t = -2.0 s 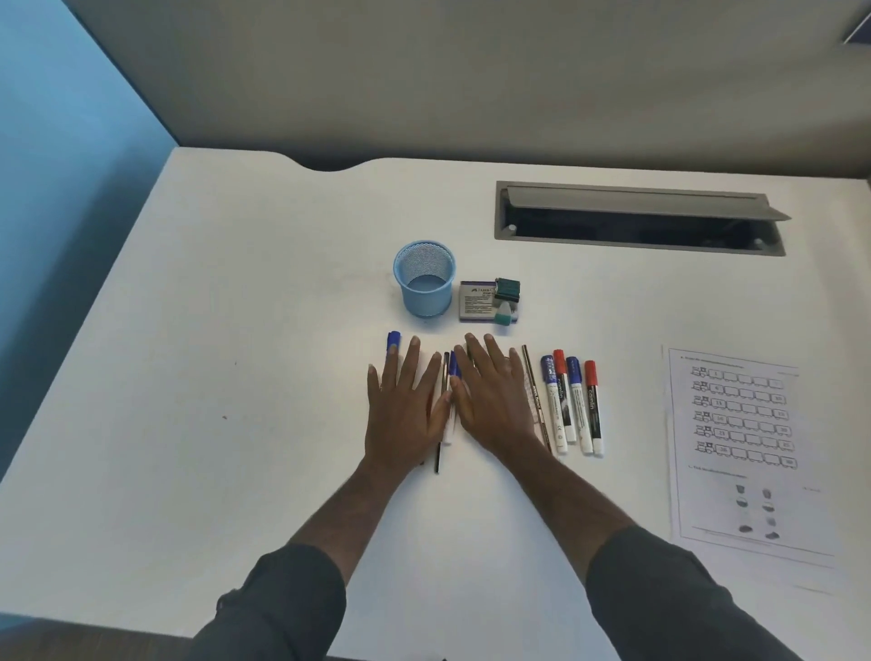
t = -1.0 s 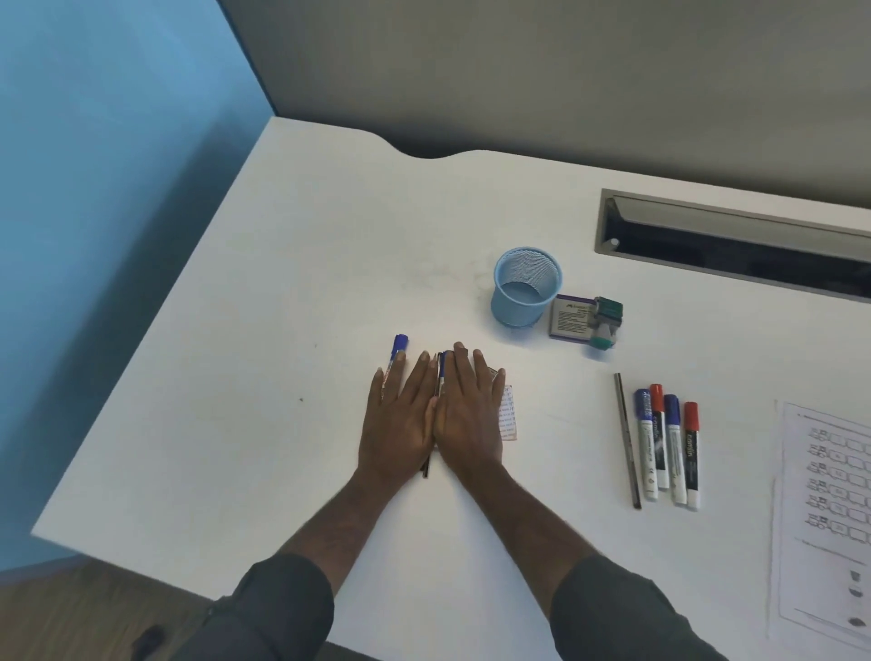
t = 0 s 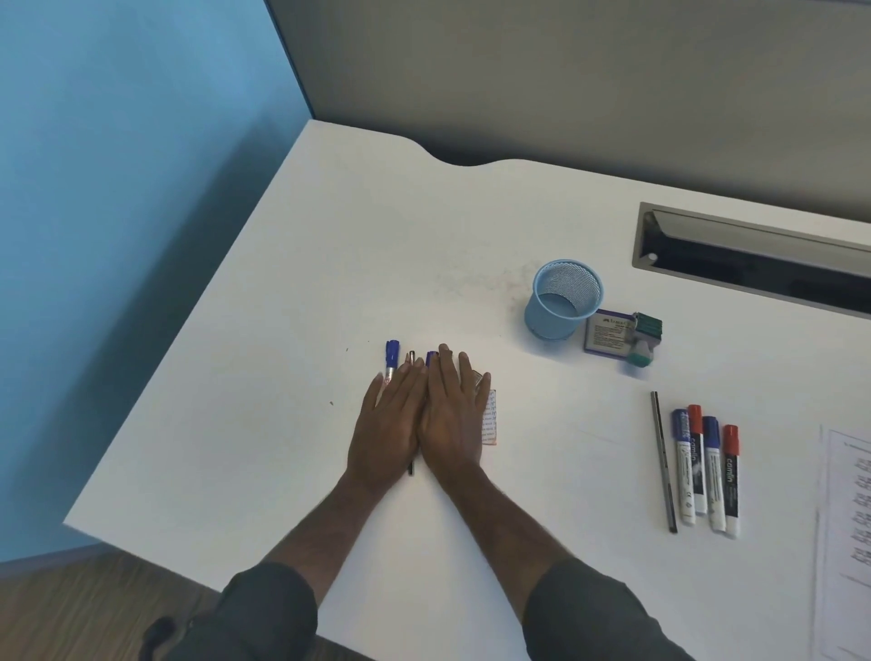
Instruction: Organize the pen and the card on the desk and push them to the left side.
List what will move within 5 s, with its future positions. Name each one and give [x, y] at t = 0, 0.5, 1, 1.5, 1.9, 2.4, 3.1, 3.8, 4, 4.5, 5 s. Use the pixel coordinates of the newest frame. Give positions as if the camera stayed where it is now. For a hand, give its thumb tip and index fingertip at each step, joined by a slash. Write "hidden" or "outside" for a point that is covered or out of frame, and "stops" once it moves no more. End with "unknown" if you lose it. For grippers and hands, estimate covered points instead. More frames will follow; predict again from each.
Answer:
blue-capped white marker: [389, 372] [390, 370] [392, 389] [392, 389] [392, 389] [392, 389] [392, 389] [384, 358] [375, 359] [396, 358] [399, 349]
black pencil: [411, 463] [411, 467] [413, 441] [415, 417] [415, 417] [415, 417] [415, 417] hidden hidden hidden hidden
blue-capped white marker: [431, 360] [429, 362] [429, 382] [428, 403] [428, 403] [428, 403] [428, 403] [405, 363] [395, 363] [418, 362] [421, 366]
green-capped white marker: [450, 397] [450, 397] [450, 397] [450, 397] [450, 397] [450, 397] [450, 397] [420, 376] [412, 370] [433, 366] [432, 374]
clear tube with orange cap: hidden hidden [453, 391] [453, 391] [453, 391] [453, 391] [453, 391] [453, 391] [430, 385] [442, 382] [440, 384]
small orange and white card: [487, 417] [487, 414] [457, 418] stops
metallic gray pencil: [664, 462] [664, 462] [664, 462] [664, 462] [664, 462] [674, 415] [558, 390] [467, 413] [461, 411] stops
gray-blue-capped white marker: [685, 466] [685, 466] [685, 466] [685, 466] [691, 446] [678, 418] [562, 393] [476, 402] [469, 396] [467, 385] [470, 399]
red-capped marker: [698, 459] [698, 459] [698, 459] [698, 459] [703, 428] [690, 425] [573, 397] [490, 365] [482, 360] [480, 354] [486, 359]
blue-capped white marker: [714, 473] [714, 473] [714, 473] [714, 473] [714, 453] [713, 429] [596, 397] [500, 368] [493, 364] [490, 358] [497, 363]
red-capped marker: [731, 480] [731, 480] [731, 480] [731, 480] hidden hidden hidden [524, 375] [516, 371] [515, 367] [517, 387]
left hand: [418, 408]/[421, 373] [416, 407]/[419, 370] [450, 406]/[441, 364] [585, 451]/[581, 402] [671, 472]/[667, 426] [695, 478]/[699, 434] [562, 454]/[569, 414] [419, 386]/[414, 352] [406, 388]/[398, 359] [424, 390]/[422, 359] [418, 391]/[412, 358]
right hand: [434, 394]/[437, 360] [433, 395]/[437, 360] [494, 402]/[499, 370] [640, 443]/[644, 409] [725, 471]/[732, 432] [713, 474]/[726, 432] [583, 448]/[590, 404] [491, 412]/[502, 370] [482, 406]/[494, 368] [478, 397]/[492, 361] [486, 401]/[497, 361]

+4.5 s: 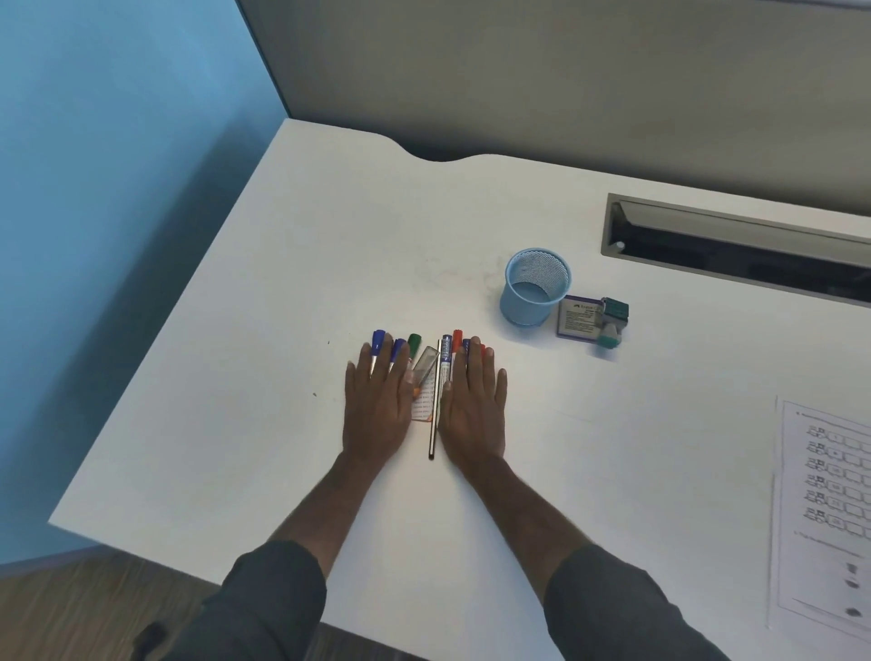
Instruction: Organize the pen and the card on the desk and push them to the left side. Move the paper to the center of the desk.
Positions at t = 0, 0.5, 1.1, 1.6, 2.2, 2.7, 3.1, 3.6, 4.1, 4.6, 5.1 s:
blue-capped white marker: [376, 349] [378, 339] [369, 374] stops
blue-capped white marker: [397, 352] [399, 355] [387, 382] stops
green-capped white marker: [411, 354] [410, 361] [411, 378] stops
red-capped marker: [457, 342] [462, 345] [452, 364] stops
blue-capped white marker: [467, 345] [472, 348] [459, 373] stops
red-capped marker: [490, 353] [484, 363] [476, 375] stops
printed paper worksheet: [832, 515] [832, 515] [832, 515] [832, 515] [822, 516] [797, 506] [746, 478] [715, 468] [719, 470] stops
left hand: [403, 377]/[401, 349] [397, 378]/[390, 347] [462, 395]/[449, 357] [596, 418]/[581, 375] [764, 507]/[760, 449] [793, 557]/[799, 510] [745, 525]/[739, 479] [700, 506]/[699, 465] [697, 504]/[698, 461] [594, 384]/[588, 352] [584, 341]/[592, 304]
right hand: [456, 383]/[468, 348] [463, 386]/[473, 347] [532, 401]/[544, 365] [677, 443]/[692, 406] [850, 530]/[864, 500] [828, 544]/[856, 517] [768, 511]/[794, 484] [723, 494]/[753, 468] [721, 493]/[745, 465] [665, 429]/[694, 394] [601, 364]/[610, 329]

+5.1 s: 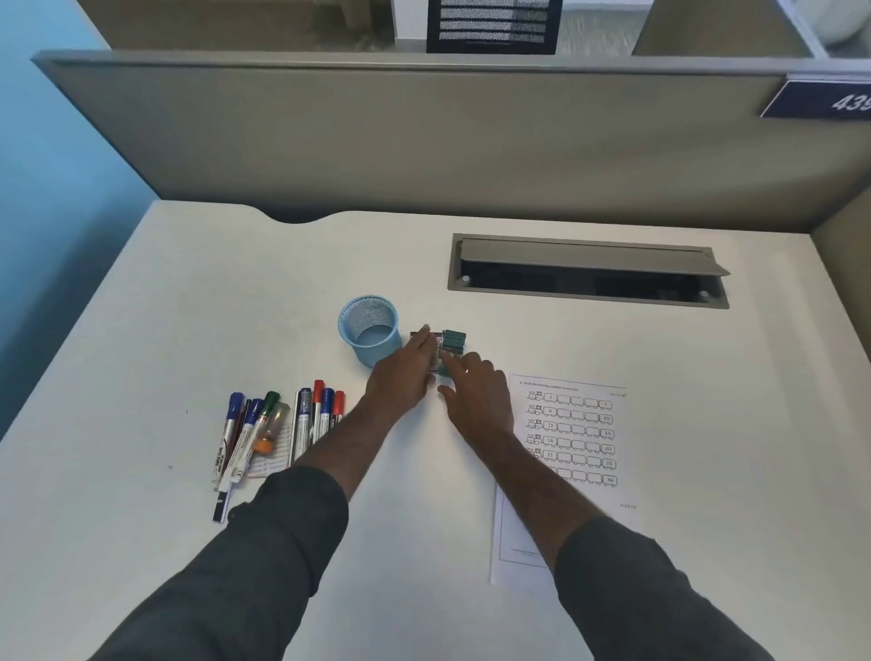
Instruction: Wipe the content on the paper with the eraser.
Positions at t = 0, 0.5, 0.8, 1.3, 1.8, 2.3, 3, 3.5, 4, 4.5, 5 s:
green-handled metal stamp: [450, 349] [459, 341] [492, 330] [453, 352] [447, 355] [448, 353] [486, 387] [534, 428] [590, 521] [632, 600] [626, 600]
left hand: [427, 374]/[432, 339] [410, 366]/[431, 337] [409, 350]/[424, 340] [415, 345]/[430, 335] [416, 344]/[429, 338] [418, 344]/[430, 340] [411, 382]/[425, 364] [441, 424]/[432, 401] [487, 550]/[475, 517] [526, 604]/[509, 539] [525, 602]/[507, 536]
right hand: [444, 393]/[448, 360] [478, 365]/[466, 341] [509, 351]/[506, 329] [477, 372]/[462, 348] [469, 366]/[457, 349] [475, 361]/[463, 345] [508, 397]/[500, 395] [563, 445]/[553, 438] [632, 546]/[615, 536] [671, 625]/[659, 619] [665, 632]/[648, 616]

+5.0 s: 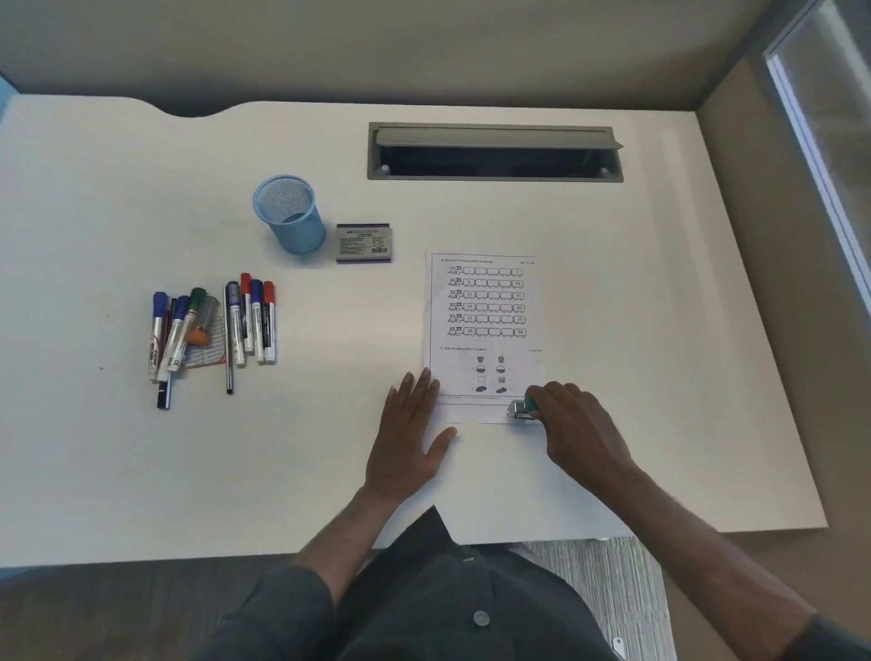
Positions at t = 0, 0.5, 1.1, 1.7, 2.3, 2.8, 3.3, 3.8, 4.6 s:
green-handled metal stamp: [525, 408] [519, 410] [517, 411] [518, 411] [557, 379] [527, 330] [411, 265] [370, 226] [359, 231]
left hand: [450, 428]/[433, 381] [450, 428]/[433, 380] [450, 428]/[433, 381] [452, 429]/[436, 381] [449, 426]/[443, 392] [424, 401]/[415, 367] [402, 389]/[388, 355] [405, 392]/[391, 358] [344, 371]/[333, 346]
right hand: [554, 425]/[541, 414] [564, 428]/[541, 417] [525, 413]/[536, 413] [529, 408]/[533, 414] [549, 381]/[562, 372] [549, 348]/[535, 327] [425, 290]/[417, 277] [391, 265]/[379, 244] [375, 279]/[380, 257]

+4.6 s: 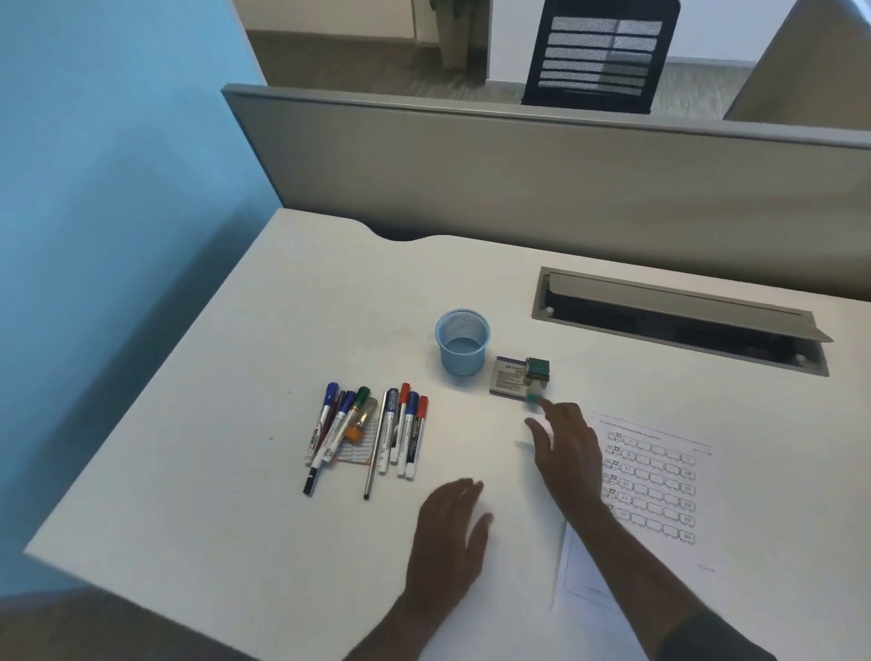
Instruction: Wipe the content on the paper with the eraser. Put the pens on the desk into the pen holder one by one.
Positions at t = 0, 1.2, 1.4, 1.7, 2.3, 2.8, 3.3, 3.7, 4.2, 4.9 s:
small orange and white card: [357, 442] [367, 438] [366, 437] [366, 437] [369, 433] [389, 441] [430, 420] [467, 312] [458, 335] [456, 337]
left hand: [487, 519]/[480, 486] [364, 467]/[363, 475] [362, 471]/[362, 478] [361, 476]/[363, 483] [364, 464]/[362, 471] [380, 455]/[378, 454] [402, 438]/[402, 429] [477, 479]/[475, 456] [479, 482]/[472, 453] [475, 476]/[469, 457]
right hand: [534, 425]/[543, 405] [467, 485]/[468, 471] [466, 482]/[466, 470] [467, 484]/[467, 472] [457, 480]/[455, 462] [420, 453]/[399, 420] [456, 416]/[441, 410] [491, 302]/[481, 300] [473, 324]/[471, 330] [467, 332]/[467, 326]

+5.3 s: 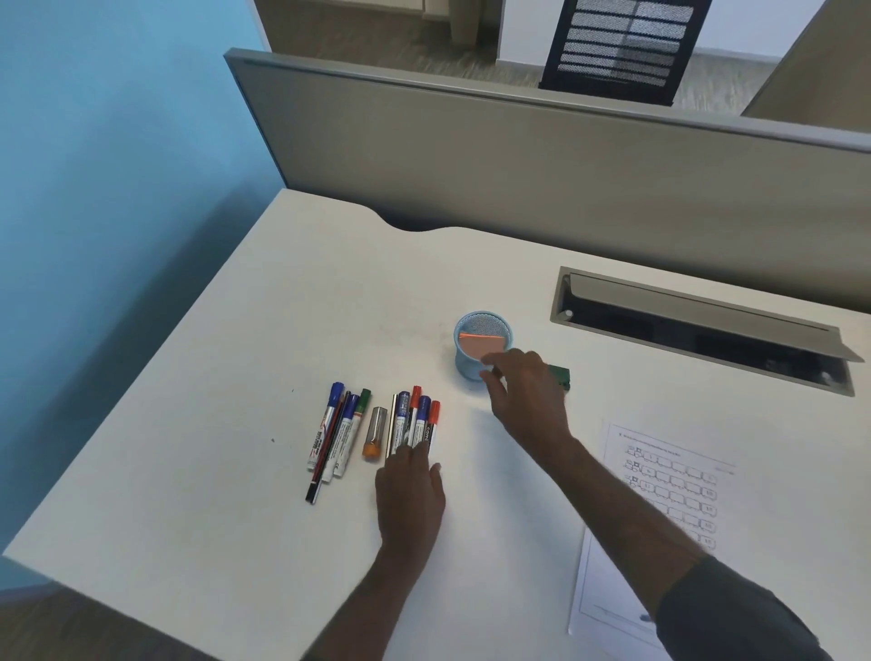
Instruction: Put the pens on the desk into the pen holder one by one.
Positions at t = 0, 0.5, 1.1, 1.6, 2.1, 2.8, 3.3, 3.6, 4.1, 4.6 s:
blue-capped white marker: [419, 428] [419, 428] [419, 428] [419, 428] [418, 423] [432, 440] [467, 407] [499, 347] [506, 338] [501, 343]
red-capped marker: [430, 428] [450, 438] [503, 347] [502, 338] [494, 352] stops
left hand: [437, 470]/[427, 447] [454, 463]/[447, 462] [458, 454]/[441, 433] [434, 472]/[422, 442] [433, 474]/[417, 446] [435, 460]/[424, 461] [471, 425]/[457, 415] [445, 438]/[429, 418] [404, 443]/[398, 426] [396, 426]/[392, 426]
right hand: [489, 375]/[488, 363] [464, 412]/[475, 394] [511, 328]/[516, 303] [514, 329]/[514, 318] [509, 345]/[509, 338] [512, 363]/[526, 344] [470, 382]/[476, 353] [511, 335]/[517, 315] [517, 333]/[519, 317] [507, 341]/[510, 331]

